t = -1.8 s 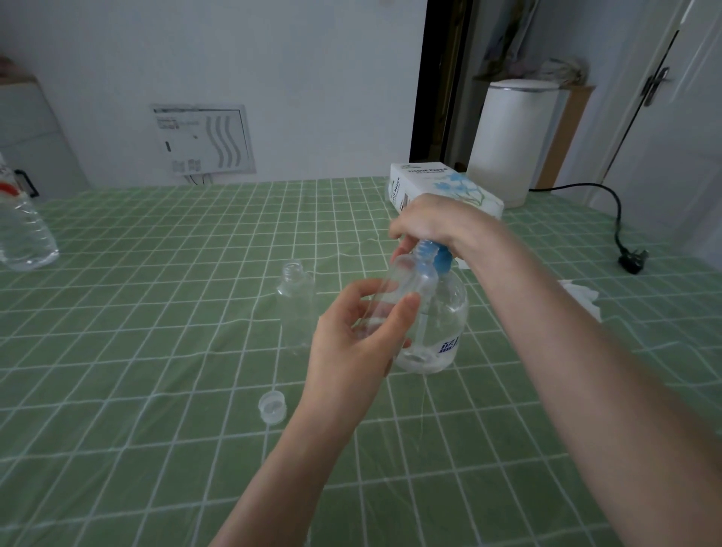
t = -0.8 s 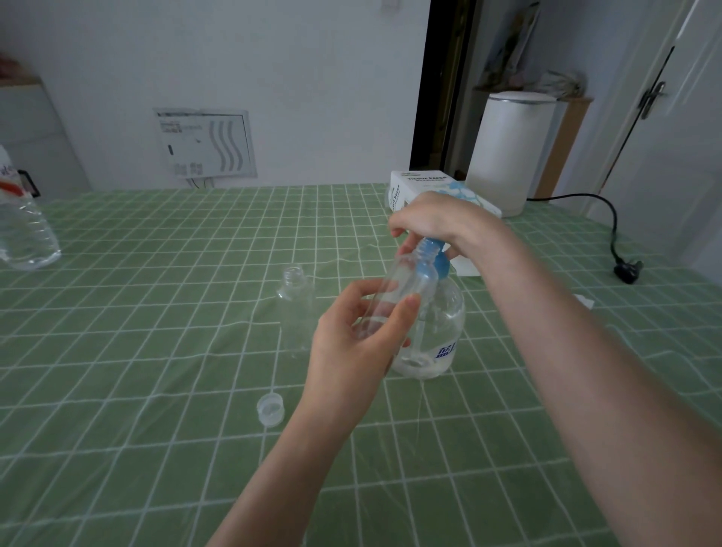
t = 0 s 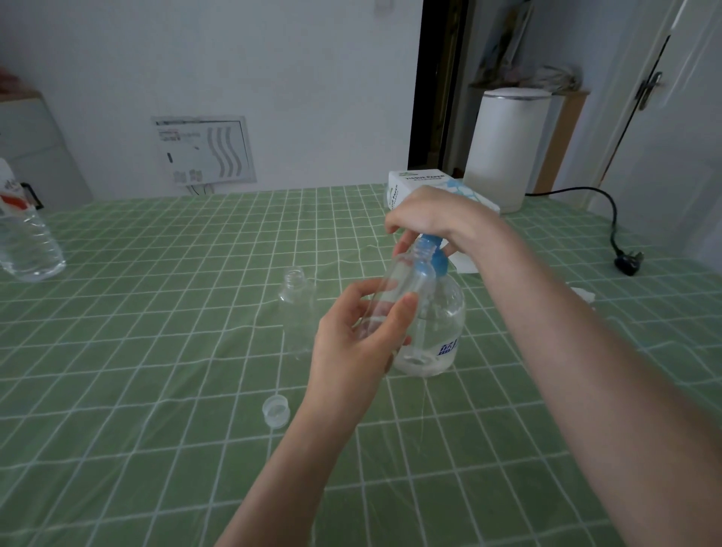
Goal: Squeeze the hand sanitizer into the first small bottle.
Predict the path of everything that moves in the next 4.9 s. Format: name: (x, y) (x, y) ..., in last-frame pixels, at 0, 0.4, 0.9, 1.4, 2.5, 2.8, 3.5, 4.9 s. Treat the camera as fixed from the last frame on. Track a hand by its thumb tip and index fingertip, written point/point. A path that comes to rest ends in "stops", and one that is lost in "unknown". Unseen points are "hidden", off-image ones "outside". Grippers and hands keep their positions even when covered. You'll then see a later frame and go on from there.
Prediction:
right hand: (388, 228)/(387, 232) (391, 240)/(384, 248) (388, 225)/(386, 235) (391, 243)/(385, 249) (388, 226)/(387, 228) (387, 231)/(382, 235) stops

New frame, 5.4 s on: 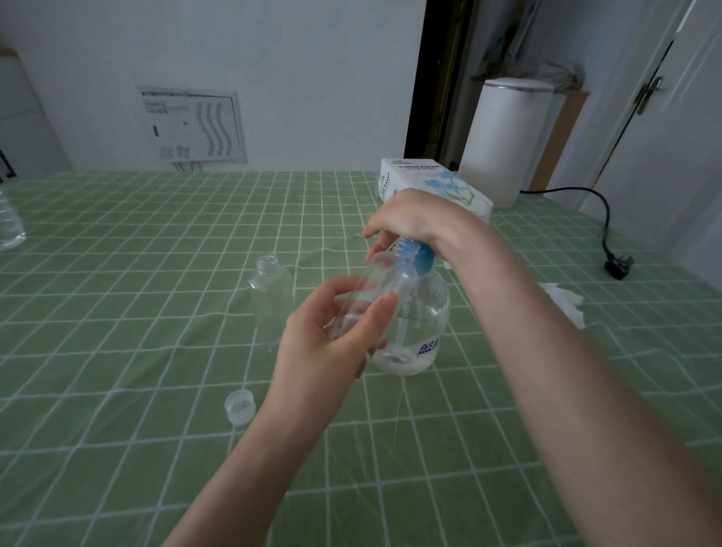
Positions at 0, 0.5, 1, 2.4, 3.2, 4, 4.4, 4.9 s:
left hand: (397, 303)/(392, 291) (399, 296)/(395, 281) (399, 297)/(393, 282) (396, 299)/(391, 287) (396, 300)/(392, 286) (398, 293)/(391, 276) (396, 296)/(391, 283) (395, 291)/(394, 276)
right hand: (364, 233)/(371, 232) (364, 223)/(367, 222) (364, 221)/(366, 222) (364, 230)/(370, 230) (361, 233)/(367, 232) (370, 194)/(371, 226) (368, 221)/(366, 233) (378, 193)/(375, 212)

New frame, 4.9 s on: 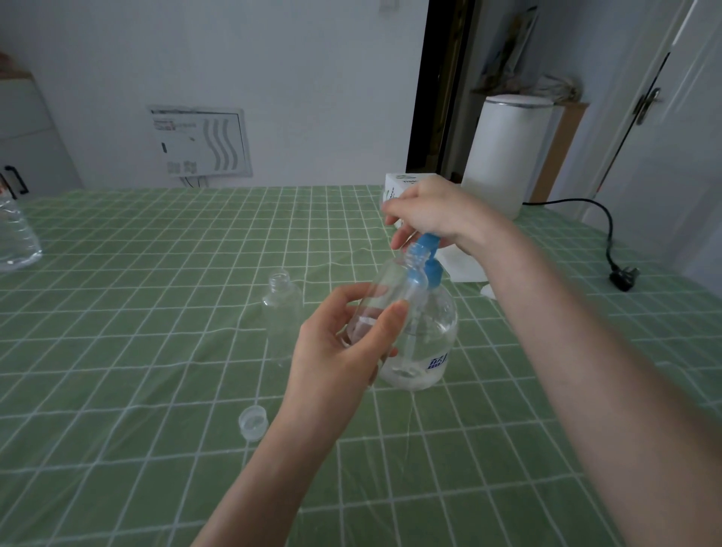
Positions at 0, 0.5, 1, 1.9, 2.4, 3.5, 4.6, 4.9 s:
right hand: (386, 211)/(383, 229) (378, 230)/(375, 248) (379, 252)/(378, 257) (382, 242)/(386, 246) (381, 246)/(382, 247) (373, 238)/(377, 240) (372, 241)/(377, 238) (369, 257)/(374, 251)

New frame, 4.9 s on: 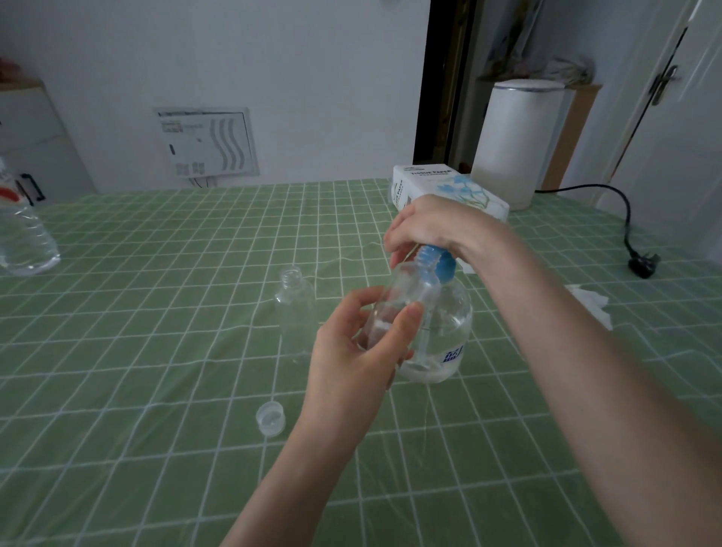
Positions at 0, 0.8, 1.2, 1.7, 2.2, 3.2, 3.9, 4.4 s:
right hand: (380, 251)/(385, 245) (382, 246)/(382, 243) (381, 226)/(386, 229) (383, 244)/(387, 239) (384, 235)/(385, 234) (383, 249)/(387, 245) (382, 240)/(387, 237) (385, 222)/(389, 226)

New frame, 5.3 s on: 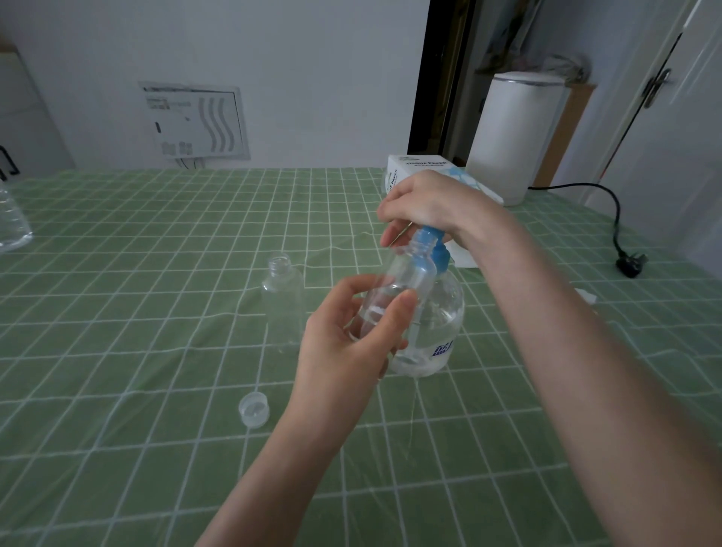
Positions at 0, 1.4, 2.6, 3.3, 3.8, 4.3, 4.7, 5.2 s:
right hand: (379, 217)/(381, 223) (381, 213)/(385, 216) (377, 235)/(379, 232) (378, 229)/(379, 229) (377, 218)/(380, 219) stops

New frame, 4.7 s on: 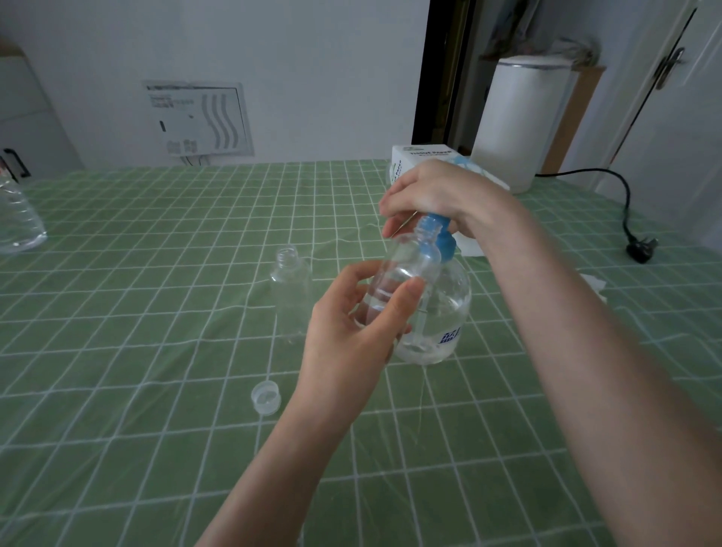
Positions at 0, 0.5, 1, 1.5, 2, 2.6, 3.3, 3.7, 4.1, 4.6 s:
right hand: (381, 214)/(380, 221) (385, 210)/(380, 213) (385, 228)/(380, 228) (386, 209)/(385, 211) (384, 218)/(387, 215) (385, 220)/(383, 220) (385, 212)/(378, 213) (385, 222)/(378, 224) (390, 213)/(385, 218) (386, 206)/(383, 207)

